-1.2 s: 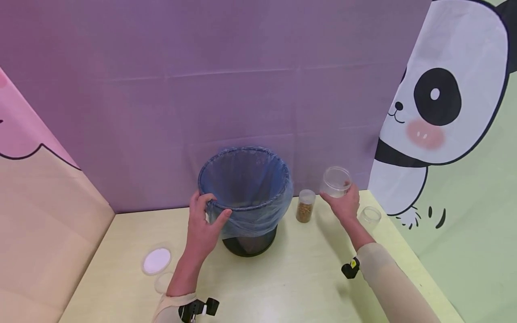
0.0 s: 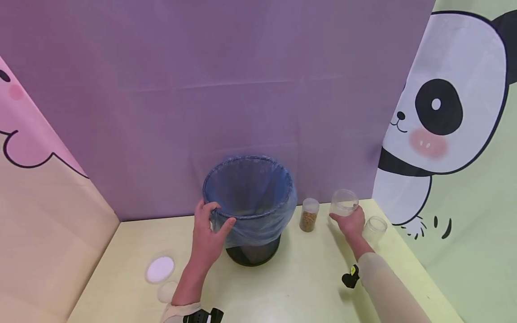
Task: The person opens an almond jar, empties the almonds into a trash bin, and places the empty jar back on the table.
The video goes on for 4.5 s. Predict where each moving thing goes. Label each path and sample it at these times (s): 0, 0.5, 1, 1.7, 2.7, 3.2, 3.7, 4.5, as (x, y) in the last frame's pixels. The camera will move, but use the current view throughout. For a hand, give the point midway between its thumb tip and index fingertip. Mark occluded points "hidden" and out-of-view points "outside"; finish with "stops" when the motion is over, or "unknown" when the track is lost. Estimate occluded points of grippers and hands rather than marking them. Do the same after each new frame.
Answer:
right hand: (332, 208) (332, 213) (333, 216) (334, 219) (325, 226) (308, 223) (303, 219) (300, 221)

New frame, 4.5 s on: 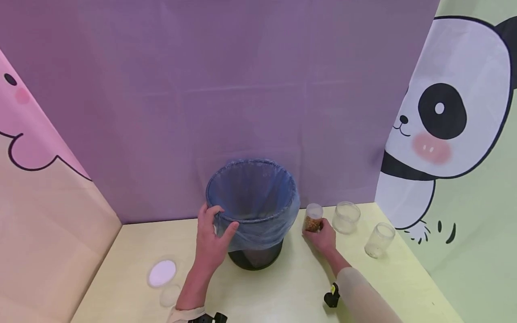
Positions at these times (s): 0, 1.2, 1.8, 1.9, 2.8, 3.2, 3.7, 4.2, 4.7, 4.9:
tall clear almond jar: (313, 221) (321, 229) (331, 240) (333, 240) (339, 242) (345, 235) (346, 222) (330, 210) (307, 229) (298, 238)
small translucent jar lid: (314, 210) (328, 219) (338, 230) (338, 231) (340, 234) (347, 227) (346, 214) (323, 206) (288, 230) (279, 240)
left hand: (225, 217) (225, 216) (225, 216) (225, 216) (224, 217) (224, 217) (221, 215) (225, 223) (242, 240) (246, 244)
right hand: (302, 225) (308, 233) (317, 245) (318, 245) (327, 245) (332, 238) (336, 227) (324, 214) (305, 228) (298, 235)

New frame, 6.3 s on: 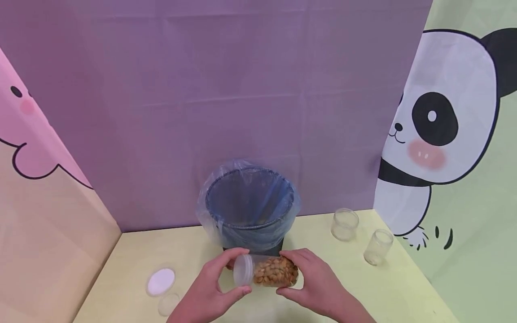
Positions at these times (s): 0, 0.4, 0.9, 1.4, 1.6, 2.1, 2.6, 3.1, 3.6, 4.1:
tall clear almond jar: (269, 272) (270, 275) (270, 277) (264, 270) (267, 272) (269, 274) (268, 277) (267, 279) (266, 280) (266, 283)
small translucent jar lid: (242, 271) (242, 277) (244, 279) (237, 272) (240, 273) (241, 275) (241, 279) (239, 281) (239, 283) (237, 286)
left hand: (245, 265) (243, 274) (246, 272) (238, 264) (237, 263) (239, 269) (236, 276) (233, 279) stops

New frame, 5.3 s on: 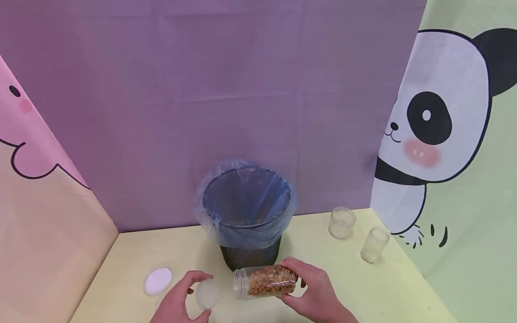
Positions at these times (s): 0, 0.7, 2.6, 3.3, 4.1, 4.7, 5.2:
tall clear almond jar: (265, 281) (270, 280) (274, 285) (277, 283) (307, 243) (326, 218) (326, 185)
small translucent jar lid: (207, 293) (160, 304) (139, 310) stops
left hand: (206, 287) (157, 300) (137, 308) (139, 296) (209, 227) (221, 221) (220, 223)
right hand: (271, 276) (275, 273) (279, 276) (282, 276) (312, 245) (331, 221) (331, 191)

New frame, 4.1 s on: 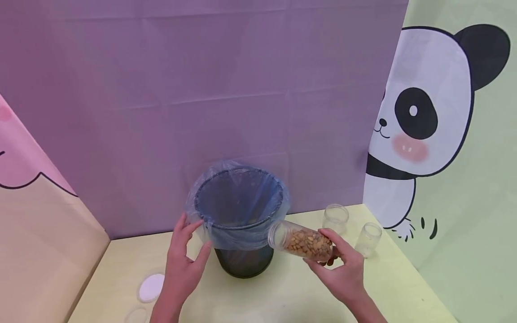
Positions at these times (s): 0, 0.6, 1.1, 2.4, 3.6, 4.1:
tall clear almond jar: (301, 241) (318, 216) (318, 183) (278, 173) (274, 177) (275, 177)
left hand: (202, 230) (214, 223) stops
right hand: (306, 243) (324, 218) (322, 188) (285, 170) (280, 171) (280, 172)

